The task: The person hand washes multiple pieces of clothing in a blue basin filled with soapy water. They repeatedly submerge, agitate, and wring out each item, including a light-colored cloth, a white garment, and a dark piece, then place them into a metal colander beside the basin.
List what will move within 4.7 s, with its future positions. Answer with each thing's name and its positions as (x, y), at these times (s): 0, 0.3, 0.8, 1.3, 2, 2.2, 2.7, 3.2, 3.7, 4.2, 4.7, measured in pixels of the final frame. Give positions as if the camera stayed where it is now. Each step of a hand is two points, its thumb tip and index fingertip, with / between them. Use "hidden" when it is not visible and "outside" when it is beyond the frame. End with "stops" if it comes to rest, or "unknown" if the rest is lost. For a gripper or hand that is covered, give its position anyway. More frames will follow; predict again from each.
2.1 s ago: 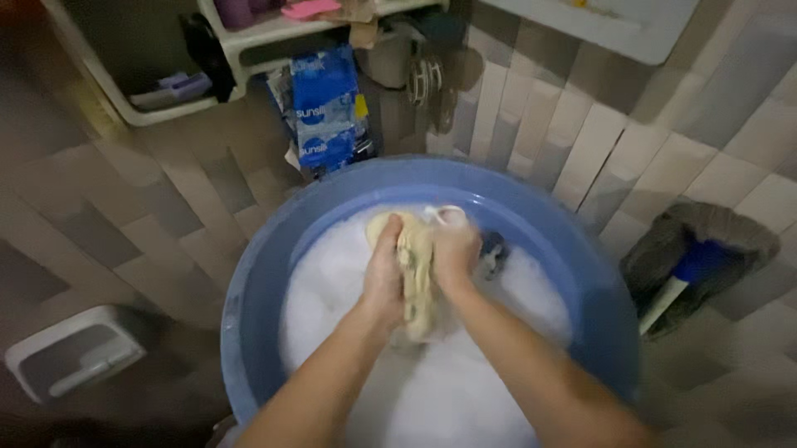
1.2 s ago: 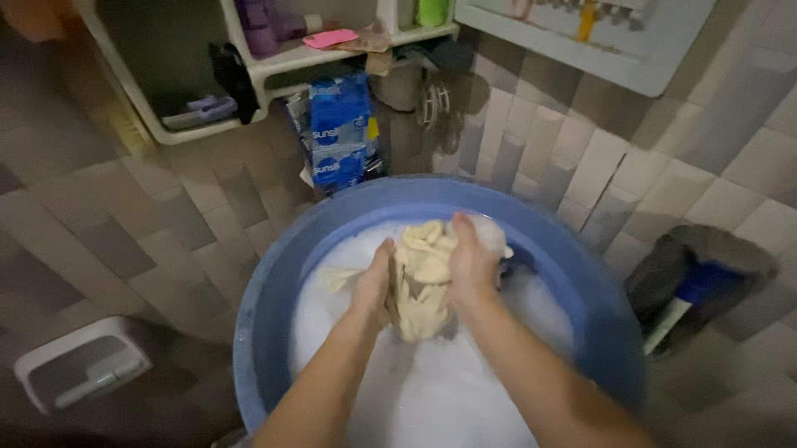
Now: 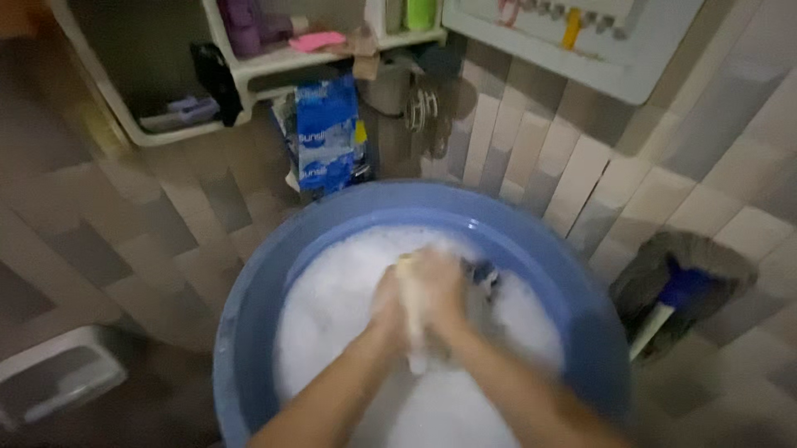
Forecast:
pale yellow cloth: (410, 299) (417, 320) (366, 276) (364, 259) (404, 296) (365, 270) (370, 257) (385, 240) (402, 272) (342, 251) (409, 283)
left hand: (390, 269)/(414, 271) (405, 271)/(428, 282) (356, 234)/(370, 233) (340, 229)/(370, 222) (390, 242)/(407, 245) (332, 238)/(360, 235) (331, 226)/(361, 219) (399, 249)/(367, 213) (423, 275)/(431, 253) (358, 245)/(346, 222) (402, 232)/(428, 250)
right hand: (411, 259)/(412, 260) (416, 238)/(417, 261) (438, 335)/(443, 329) (440, 224)/(432, 228) (409, 243)/(407, 256) (413, 286)/(425, 289) (407, 264)/(392, 268) (401, 257)/(413, 266) (417, 228)/(428, 253) (440, 280)/(453, 271) (426, 228)/(405, 239)

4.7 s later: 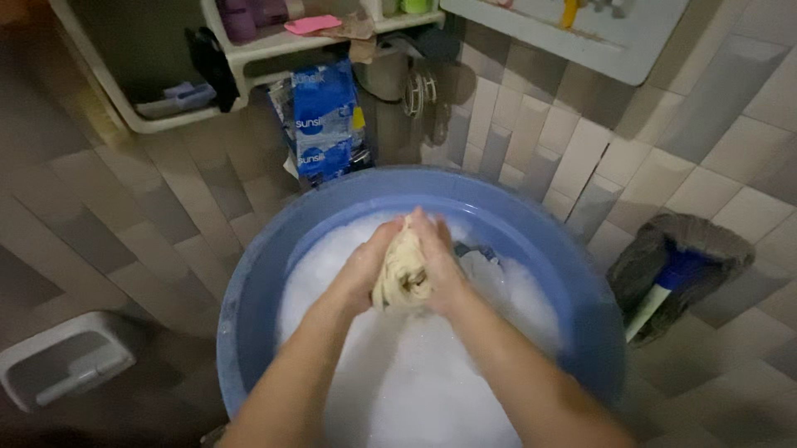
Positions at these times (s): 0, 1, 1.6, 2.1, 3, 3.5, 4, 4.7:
pale yellow cloth: (403, 271) (405, 246) (426, 246) (422, 247) (381, 286) (255, 308) (85, 338) hidden
left hand: (396, 221)/(422, 239) (370, 234)/(404, 233) (386, 222)/(426, 235) (372, 225)/(430, 226) (402, 286)/(410, 289) (405, 342)/(401, 332) (93, 319)/(49, 271) (422, 341)/(412, 313)
right hand: (419, 217)/(399, 228) (404, 229)/(417, 221) (448, 208)/(450, 212) (422, 222)/(439, 213) (352, 355)/(359, 350) (337, 404)/(327, 401) (360, 300)/(337, 266) (471, 316)/(466, 284)

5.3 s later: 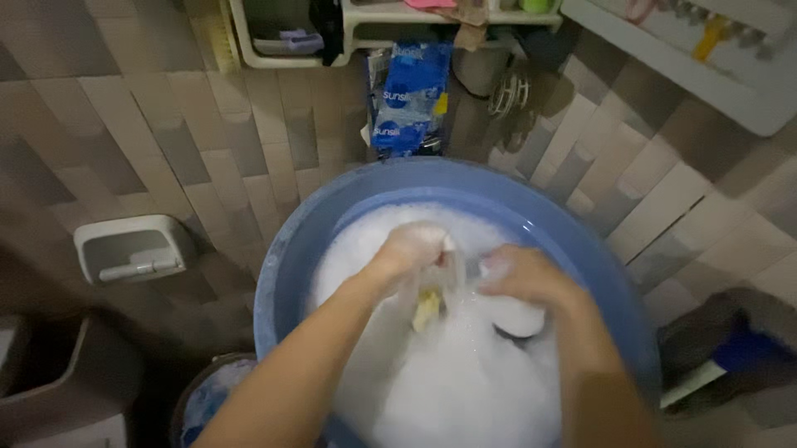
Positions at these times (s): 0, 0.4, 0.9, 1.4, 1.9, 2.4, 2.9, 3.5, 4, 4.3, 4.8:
white garment: (446, 280) (456, 252) (483, 291) (508, 262) (418, 273) (505, 267) (485, 262) (409, 265) (432, 282) (439, 261) (433, 264)
left hand: (447, 248)/(448, 257) (420, 235)/(419, 211) (418, 294)/(417, 290) (475, 256)/(462, 243) (416, 221)/(417, 221) (442, 267)/(439, 260) (445, 236)/(443, 220) (392, 188)/(394, 207) (437, 250)/(434, 264) (436, 235)/(460, 258) (432, 216)/(438, 222)
right hand: (487, 291)/(487, 261) (493, 249)/(499, 235) (498, 289)/(522, 248) (521, 237)/(522, 227) (473, 288)/(482, 253) (557, 224)/(549, 223) (521, 242)/(525, 221) (453, 298)/(474, 284) (456, 251)/(473, 247) (416, 262)/(430, 253) (438, 281)/(438, 255)

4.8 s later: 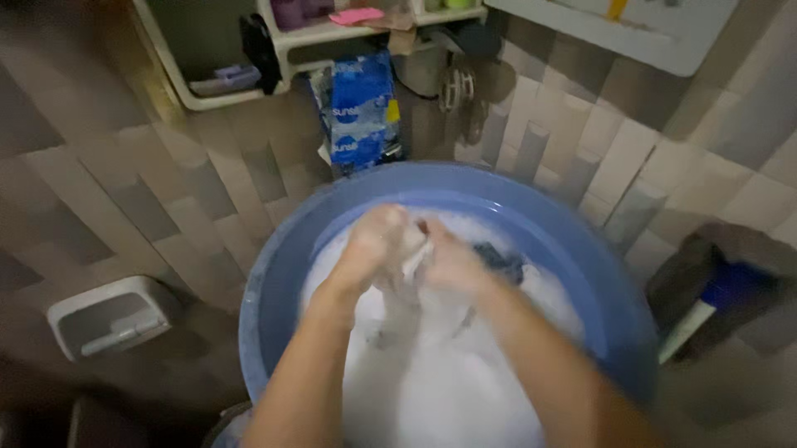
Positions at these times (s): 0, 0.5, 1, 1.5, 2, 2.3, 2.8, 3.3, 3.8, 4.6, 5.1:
white garment: (408, 261) (425, 250) (447, 260) (453, 240) (421, 252) (423, 267) (516, 253) (425, 245) (429, 249) (399, 254) (542, 218)
left hand: (397, 215)/(405, 219) (393, 204)/(392, 212) (406, 225)/(399, 235) (421, 208)/(457, 210) (415, 234)/(430, 231) (418, 237)/(429, 234) (482, 316)/(489, 312) (410, 211)/(429, 211) (425, 239)/(433, 237) (394, 202)/(393, 212) (443, 277)/(444, 268)
right hand: (417, 276)/(413, 251) (457, 235)/(461, 223) (494, 223)/(520, 222) (440, 230)/(450, 199) (420, 225)/(425, 215) (432, 216)/(431, 215) (587, 181)/(578, 174) (443, 202)/(438, 204) (444, 189)/(446, 195) (384, 232)/(380, 233) (611, 188)/(588, 171)

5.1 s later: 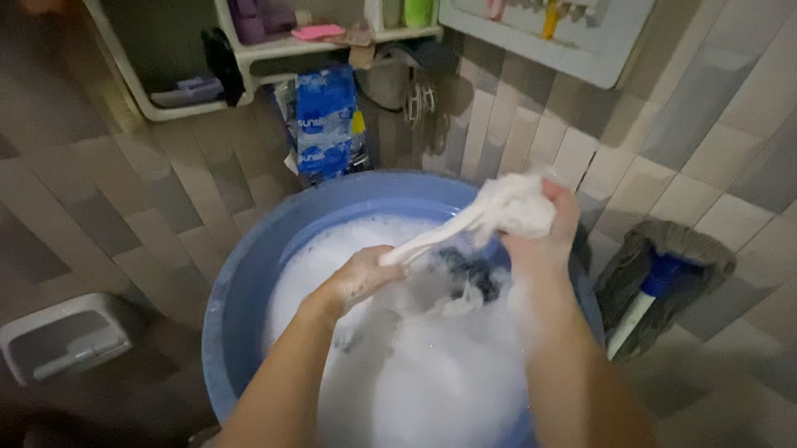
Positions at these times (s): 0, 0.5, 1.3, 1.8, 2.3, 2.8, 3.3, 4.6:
white garment: (492, 218) (408, 239) (380, 252) (412, 242) (358, 254) (354, 236) (390, 253) (357, 252)
left hand: (405, 277)/(407, 270) (376, 226)/(380, 219) (381, 232)/(393, 233) (377, 222)/(392, 229) (312, 207)/(340, 221) (303, 201)/(332, 214) (376, 218)/(373, 208) (354, 215)/(371, 216)
right hand: (548, 188)/(529, 173) (447, 193)/(438, 190) (377, 223)/(384, 221) (403, 249)/(411, 238) (367, 268)/(368, 248) (360, 237)/(367, 210) (406, 174)/(396, 186) (364, 236)/(366, 233)

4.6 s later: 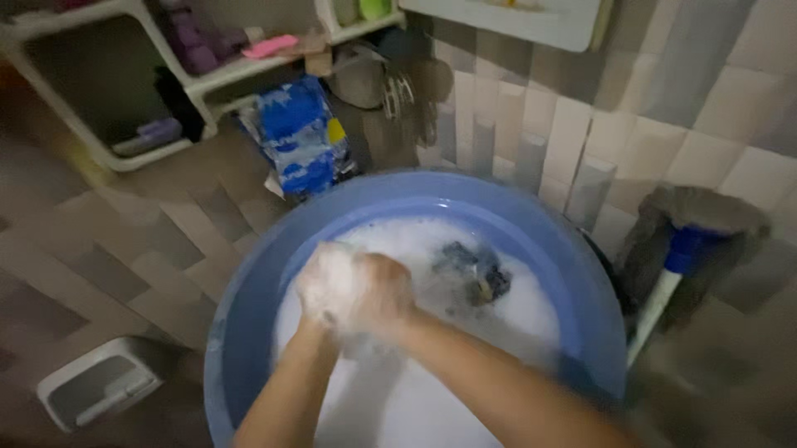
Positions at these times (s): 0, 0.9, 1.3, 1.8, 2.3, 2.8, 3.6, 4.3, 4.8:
white garment: (342, 280) (352, 255) (363, 246) (366, 288) (371, 297) (110, 436) outside hidden hidden
white and grey garment: hidden hidden hidden hidden hidden hidden hidden (381, 309) (443, 249)
left hand: (335, 241)/(354, 238) (360, 267)/(346, 238) (377, 257)/(359, 245) (354, 262)/(365, 256) (349, 261)/(362, 261) (106, 392)/(71, 404) (404, 333)/(403, 320) (361, 259)/(361, 255) (452, 356)/(454, 336)
right hand: (350, 261)/(353, 256) (476, 246)/(493, 225) (352, 279)/(364, 252) (350, 288)/(351, 267) (367, 279)/(367, 279) (417, 291)/(428, 259) (459, 274)/(474, 276) (374, 282)/(377, 246) (455, 189)/(449, 201)

